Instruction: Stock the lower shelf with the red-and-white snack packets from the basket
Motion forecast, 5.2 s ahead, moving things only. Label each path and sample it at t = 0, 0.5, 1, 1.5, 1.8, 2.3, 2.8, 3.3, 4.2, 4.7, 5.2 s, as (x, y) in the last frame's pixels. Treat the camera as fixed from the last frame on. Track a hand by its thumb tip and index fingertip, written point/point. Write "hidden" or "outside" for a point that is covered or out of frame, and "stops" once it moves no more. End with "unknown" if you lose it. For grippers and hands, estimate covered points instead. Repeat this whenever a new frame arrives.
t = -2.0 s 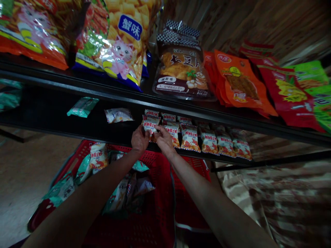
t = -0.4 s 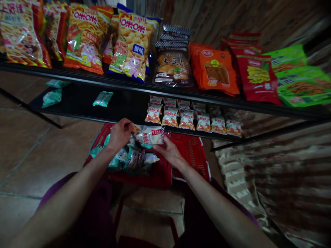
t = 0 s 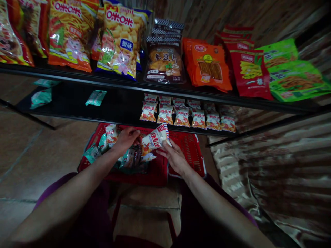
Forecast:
red-and-white snack packet: (155, 139) (158, 139) (160, 138) (163, 141) (165, 143) (170, 146) (171, 147) (173, 148) (173, 151) (161, 130) (160, 131)
left hand: (141, 131)/(140, 135) (145, 136)/(142, 137) (150, 136)/(148, 137) (153, 141)/(149, 142) (154, 144)/(149, 146) (163, 153)/(157, 155) (165, 157)/(160, 158) (164, 159)/(161, 161) (161, 158)/(160, 159) (156, 142)/(154, 141) (158, 143)/(159, 141)
right hand: (164, 142)/(162, 140) (169, 136)/(170, 136) (170, 134)/(171, 135) (176, 134)/(176, 134) (177, 133)/(177, 134) (181, 131)/(182, 132) (179, 131)/(180, 131) (181, 131)/(181, 131) (181, 133)/(181, 133) (178, 133)/(173, 135) (164, 141)/(165, 140)

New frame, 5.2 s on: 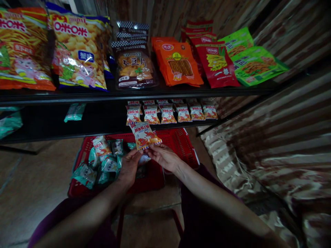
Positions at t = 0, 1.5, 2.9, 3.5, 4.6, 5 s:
red-and-white snack packet: (145, 136) (137, 153) (132, 162) (141, 164) (145, 148) (144, 148)
left hand: (144, 150)/(145, 147) (121, 144)/(120, 144) (124, 145)/(122, 146) (137, 148)/(136, 145) (144, 162)/(144, 159) (145, 163)/(146, 160)
right hand: (150, 146)/(151, 144) (144, 162)/(148, 160) (150, 154)/(147, 150) (149, 149)/(151, 148) (159, 137)/(162, 138) (160, 137)/(162, 137)

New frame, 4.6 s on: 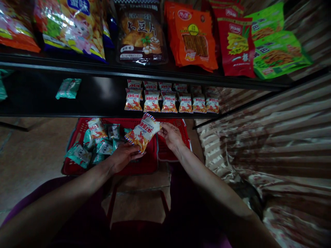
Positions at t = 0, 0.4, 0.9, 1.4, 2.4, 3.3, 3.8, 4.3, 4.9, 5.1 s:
red-and-white snack packet: (144, 133) (143, 133) (145, 132) (148, 134) (142, 133) (150, 139) (152, 141) (152, 141) (147, 135) (145, 132)
left hand: (142, 147)/(142, 144) (142, 148)/(143, 145) (136, 138)/(129, 130) (137, 145)/(139, 133) unknown

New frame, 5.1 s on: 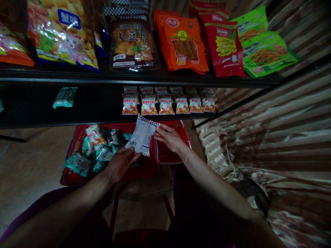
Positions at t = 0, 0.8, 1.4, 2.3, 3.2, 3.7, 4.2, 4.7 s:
red-and-white snack packet: (142, 136) (139, 131) (138, 140) (132, 142) (134, 144) (134, 144) (132, 138) (134, 136)
left hand: (134, 148)/(135, 146) (141, 149)/(142, 149) unknown
right hand: (155, 128)/(155, 127) (146, 142)/(144, 125) (146, 147)/(143, 133) (147, 140)/(144, 137) (148, 139)/(147, 137) (150, 138)/(147, 136) (147, 140)/(145, 138) (143, 144)/(143, 147)

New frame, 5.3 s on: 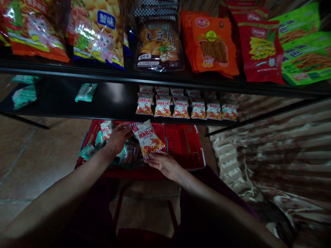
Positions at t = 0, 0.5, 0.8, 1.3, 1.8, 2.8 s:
red-and-white snack packet: (148, 139) (148, 142) (142, 138) (145, 143) (145, 143) (132, 136)
left hand: (132, 128)/(129, 125) (143, 133)/(143, 131) (138, 131)/(137, 127) (145, 137)/(143, 133) (145, 150)/(144, 139) unknown
right hand: (150, 155)/(151, 154) (146, 157)/(145, 156) (154, 147)/(151, 147) (152, 144)/(152, 140) (151, 141)/(151, 139) (134, 142)/(138, 136)

